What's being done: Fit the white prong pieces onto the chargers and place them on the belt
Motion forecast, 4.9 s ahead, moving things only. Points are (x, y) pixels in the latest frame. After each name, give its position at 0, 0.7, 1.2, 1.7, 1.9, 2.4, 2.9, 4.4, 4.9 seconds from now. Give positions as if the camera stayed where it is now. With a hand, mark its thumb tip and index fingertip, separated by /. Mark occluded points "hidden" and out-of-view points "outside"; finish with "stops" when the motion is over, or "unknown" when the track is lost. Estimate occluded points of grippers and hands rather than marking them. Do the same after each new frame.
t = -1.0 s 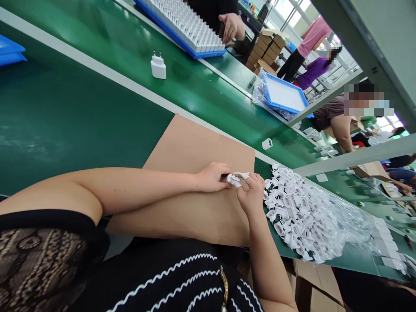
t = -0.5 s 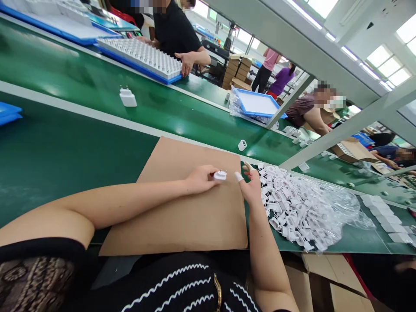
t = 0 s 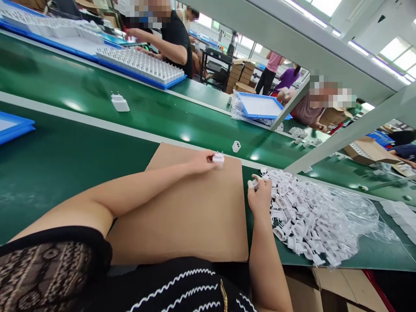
white charger body: (218, 161) (208, 179) (216, 185) (229, 143) (225, 141) (110, 111) stops
white charger body: (237, 146) (237, 146) (237, 146) (222, 143) (217, 142) (205, 139) (213, 184) (221, 189) (218, 190)
white prong piece: (219, 157) (210, 177) (218, 183) (230, 140) (227, 137) (106, 103) stops
white prong piece: (254, 183) hidden hidden (236, 186) (239, 184) (236, 181) (219, 185) (224, 184) (222, 186)
left hand: (219, 166)/(220, 159) (222, 188)/(225, 179) (219, 186)/(224, 177) (225, 145)/(224, 141) (220, 144)/(219, 132) (209, 142)/(208, 135) (223, 193)/(222, 187) (224, 193)/(219, 191) (218, 191)/(224, 183)
right hand: (251, 183)/(250, 177) (226, 184)/(223, 179) (225, 184)/(224, 183) (228, 186)/(235, 174) (229, 183)/(238, 175) (233, 181)/(235, 174) (230, 188)/(223, 180) (228, 189)/(219, 184) (229, 188)/(223, 184)

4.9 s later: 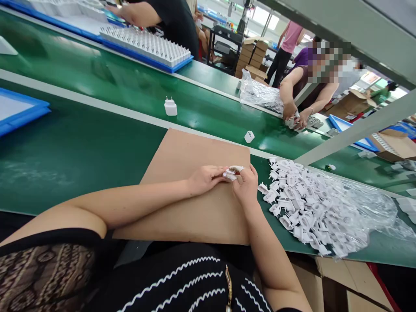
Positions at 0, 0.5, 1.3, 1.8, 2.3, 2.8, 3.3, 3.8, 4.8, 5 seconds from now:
white charger body: (249, 136) (249, 136) (239, 150) (233, 158) (221, 169) (209, 164) (231, 163) (224, 123) (163, 97) (163, 97)
white prong piece: hidden hidden (260, 168) (265, 166) (229, 163) (215, 165) (232, 160) (226, 119) (160, 86) (160, 86)
white prong piece: hidden hidden hidden hidden hidden hidden hidden (263, 173) (248, 170) (246, 170)
left hand: (226, 178)/(232, 171) (228, 173)/(230, 168) (227, 136)/(238, 126) (235, 163)/(234, 159) (231, 182)/(230, 175) (231, 180)/(229, 178) (232, 171)/(231, 165) (223, 129)/(221, 125) (241, 162)/(240, 158) (241, 162)/(240, 158)
right hand: (237, 177)/(231, 172) (240, 167)/(243, 159) (258, 168)/(260, 167) (250, 165)/(249, 164) (237, 170)/(239, 164) (235, 176)/(228, 171) (247, 167)/(253, 156) (268, 177)/(266, 171) (247, 171)/(248, 168) (246, 172)/(247, 167)

